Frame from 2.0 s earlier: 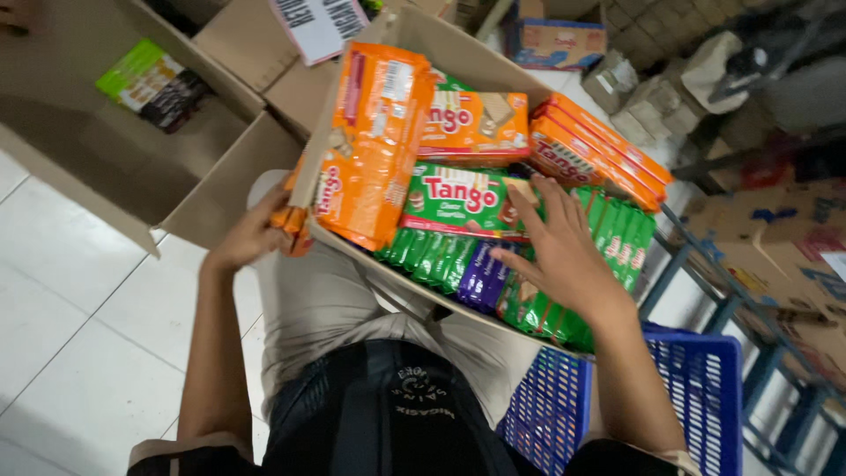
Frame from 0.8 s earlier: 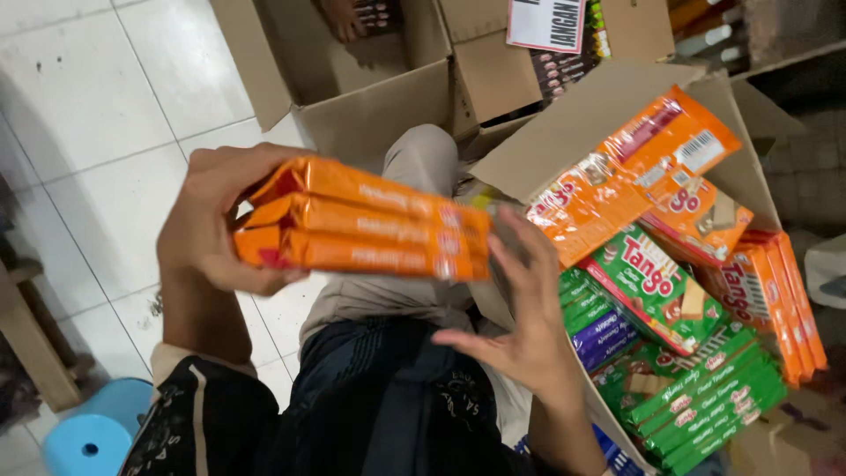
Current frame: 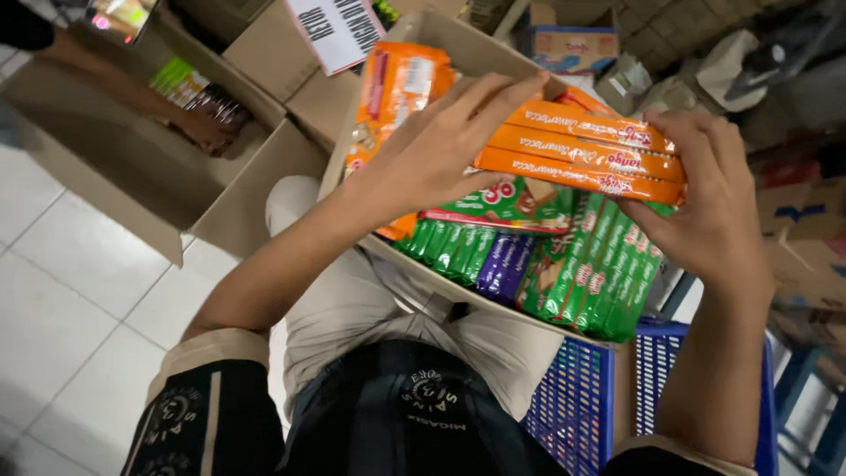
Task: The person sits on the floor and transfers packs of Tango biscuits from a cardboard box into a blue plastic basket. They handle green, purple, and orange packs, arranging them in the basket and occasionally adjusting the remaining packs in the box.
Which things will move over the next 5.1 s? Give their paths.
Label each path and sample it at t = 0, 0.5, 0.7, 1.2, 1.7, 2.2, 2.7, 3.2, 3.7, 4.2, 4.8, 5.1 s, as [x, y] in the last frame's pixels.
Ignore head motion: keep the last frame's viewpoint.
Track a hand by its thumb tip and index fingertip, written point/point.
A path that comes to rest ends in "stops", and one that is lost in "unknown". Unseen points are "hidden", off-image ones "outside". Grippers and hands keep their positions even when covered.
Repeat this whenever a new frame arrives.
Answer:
orange Tango pack bundle: [579, 152] [683, 202] [685, 200] [698, 199] [747, 200] [747, 200] [747, 200] [747, 200] [695, 198] [697, 229] [576, 181] [520, 202]
green Tango pack bundle: [509, 205] [512, 199] [509, 197] [545, 186] [604, 253] [590, 221] [555, 222] [544, 239] [549, 238] [536, 261] stops
left hand: [511, 192]/[541, 86] [457, 254]/[496, 171] [467, 238]/[487, 163] [505, 231]/[524, 139] [574, 239]/[610, 245] [572, 268]/[572, 189] [542, 256]/[533, 184] [533, 263]/[518, 205] [553, 279]/[521, 203] [553, 302]/[631, 183] [517, 266]/[487, 151] [499, 249]/[484, 168]
right hand: [615, 199]/[653, 125] [659, 278]/[733, 243] [646, 277]/[745, 239] [696, 255]/[720, 227] [647, 321]/[649, 218] [570, 276]/[631, 212] [529, 309]/[564, 243] [654, 306]/[666, 279] [666, 263]/[721, 232] [740, 253]/[743, 211] [693, 151]/[634, 74] [530, 195]/[556, 120]

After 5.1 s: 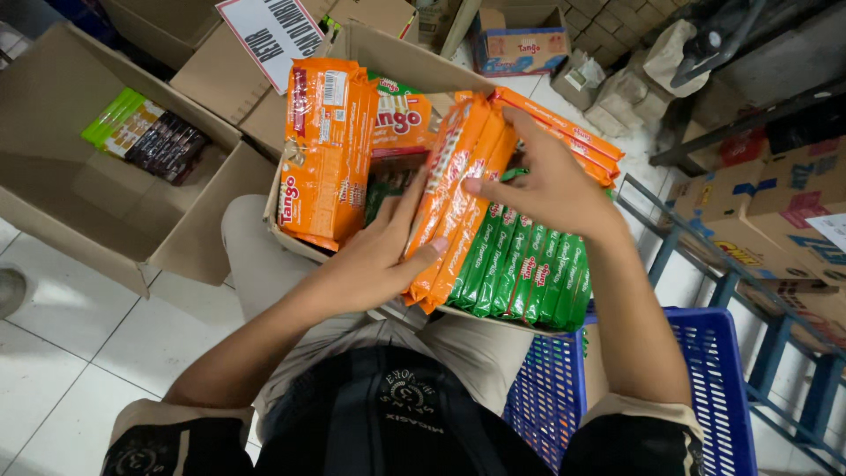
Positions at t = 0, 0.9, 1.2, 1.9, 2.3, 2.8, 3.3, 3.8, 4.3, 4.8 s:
orange Tango pack bundle: [456, 198] [440, 224] [439, 225] [434, 223] [444, 209] [436, 214] stops
orange Tango pack bundle: [326, 151] [326, 151] [326, 151] [326, 151] [326, 151] [336, 136] [337, 127] [341, 145] [363, 154] [326, 153]
orange Tango pack bundle: [403, 126] [403, 126] [443, 114] [425, 108] [425, 108] [410, 114] [395, 111] [461, 7] outside [360, 46]
left hand: [445, 246]/[427, 169] [413, 179]/[424, 143] [438, 146]/[437, 91] [426, 194]/[446, 145] [436, 261]/[438, 194] [378, 193]/[308, 126] [353, 201]/[293, 129] [348, 206]/[274, 136] [362, 209]/[302, 132] [326, 222]/[252, 143]
right hand: [469, 191]/[490, 116] [454, 189]/[478, 154] [453, 195]/[477, 157] [449, 185]/[473, 154] [459, 181]/[477, 147] [425, 154]/[424, 95] [399, 165]/[390, 92] outside outside [380, 106]/[368, 18]

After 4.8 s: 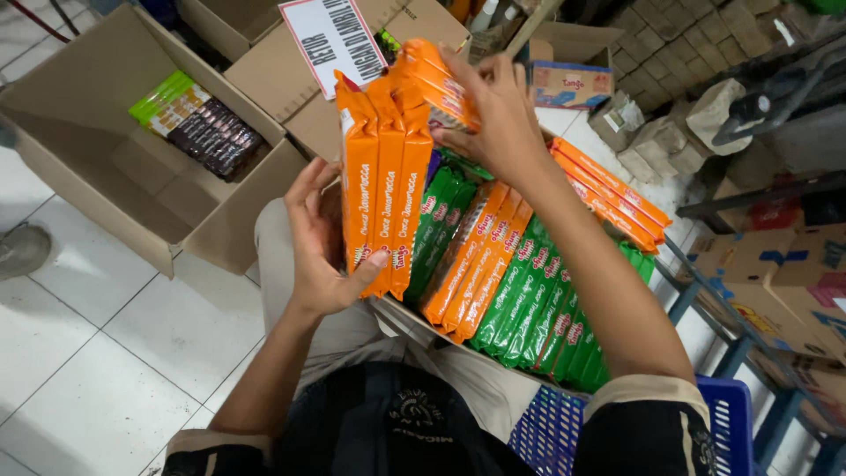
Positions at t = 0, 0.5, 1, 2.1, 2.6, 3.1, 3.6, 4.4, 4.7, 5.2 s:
orange Tango pack bundle: [385, 185] [388, 185] [384, 171] [430, 157] [504, 189] [511, 195] [479, 236] [437, 203] [443, 205] [453, 217]
orange Tango pack bundle: [436, 87] [446, 110] [500, 105] stops
left hand: [381, 260]/[322, 173] [384, 258]/[328, 171] [385, 244]/[327, 160] [417, 229]/[362, 141] [481, 264]/[457, 182] [478, 231]/[490, 170] [384, 126]/[456, 152] [444, 232]/[411, 185] [457, 235]/[414, 202] [437, 230]/[424, 187]
right hand: [439, 141]/[446, 58] [448, 155]/[453, 83] [497, 314]/[527, 214] [439, 330]/[465, 266] [479, 333]/[537, 253] [573, 246]/[661, 125] [551, 262]/[518, 193] [410, 373]/[426, 267] [553, 394]/[570, 312] [669, 382]/[683, 364]

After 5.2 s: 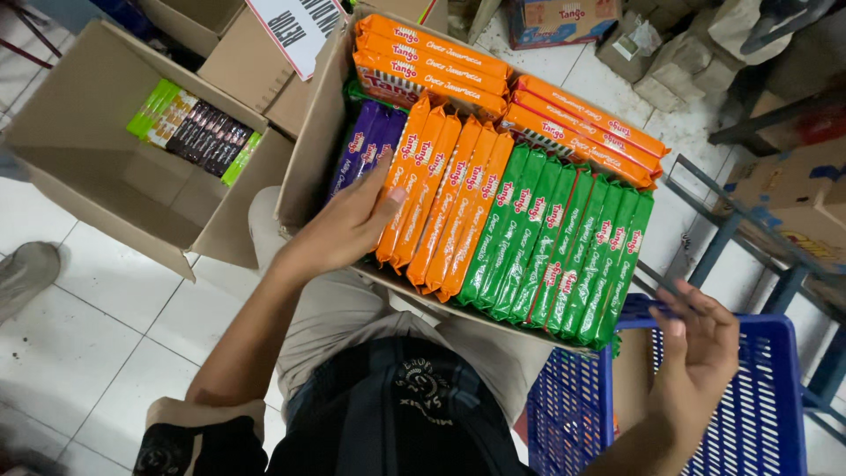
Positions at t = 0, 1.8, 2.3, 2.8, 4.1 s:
orange Tango pack bundle: [416, 182] hidden hidden hidden [431, 163]
green Tango pack bundle: hidden [623, 361] [618, 368] [836, 465] [530, 191]
right hand: [680, 328]/[697, 306] [592, 352]/[604, 352] [597, 358]/[618, 374] outside [753, 334]/[779, 298]

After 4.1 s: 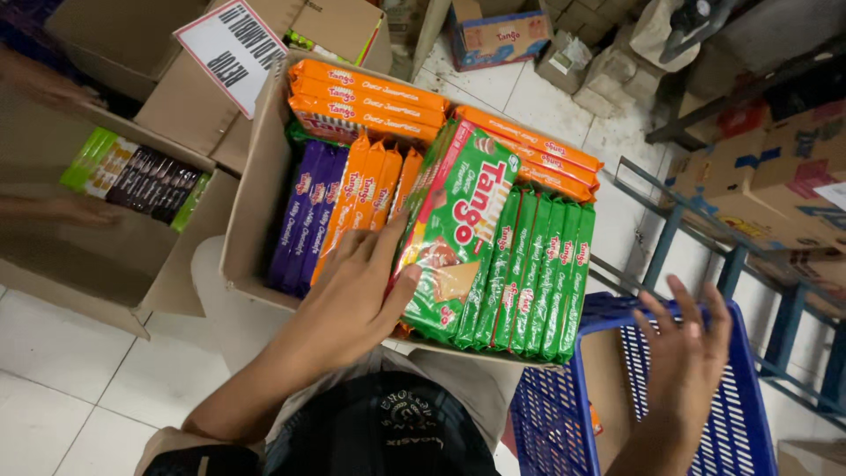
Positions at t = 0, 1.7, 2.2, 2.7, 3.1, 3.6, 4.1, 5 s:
green Tango pack bundle: [456, 227] hidden hidden [383, 177] [486, 218] stops
green Tango pack bundle: hidden [579, 349] [595, 361] outside [714, 382] [560, 267] [544, 258] [516, 272]
right hand: [692, 335]/[711, 297] [557, 340]/[593, 352] [596, 350]/[623, 380] outside [660, 425]/[687, 433] [567, 269]/[571, 265] [583, 281]/[546, 252] [613, 452]/[638, 468]

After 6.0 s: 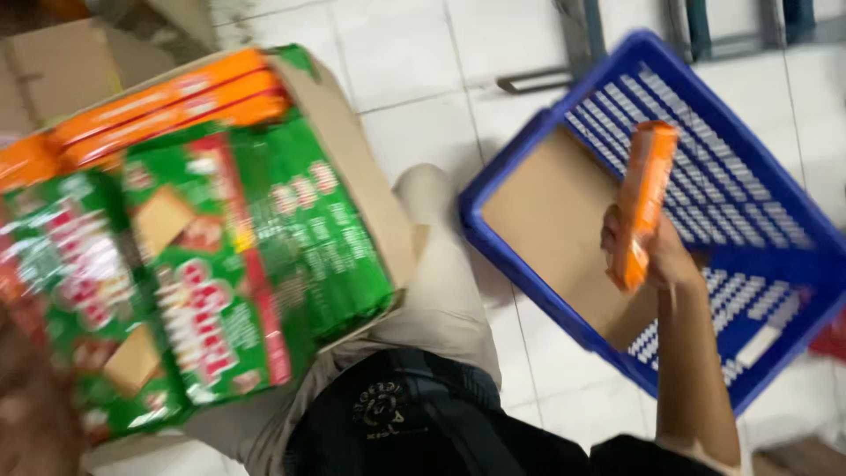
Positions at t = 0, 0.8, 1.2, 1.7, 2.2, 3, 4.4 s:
green Tango pack bundle: [82, 297] [104, 305] [122, 299] outside outside [30, 344] outside
green Tango pack bundle: [211, 264] [211, 264] [211, 264] [211, 264] [211, 264] [211, 264] outside
single orange Tango pack: [642, 205] [318, 235] [325, 268] stops
left hand: [25, 300]/[13, 246] [241, 400]/[76, 311] [240, 380]/[116, 345] [106, 448]/outside [17, 472]/outside [90, 404]/[73, 356] outside
right hand: [630, 244]/[623, 219] [376, 246]/[390, 214] [321, 219]/[313, 143] [24, 424]/outside [7, 433]/outside [32, 381]/outside outside

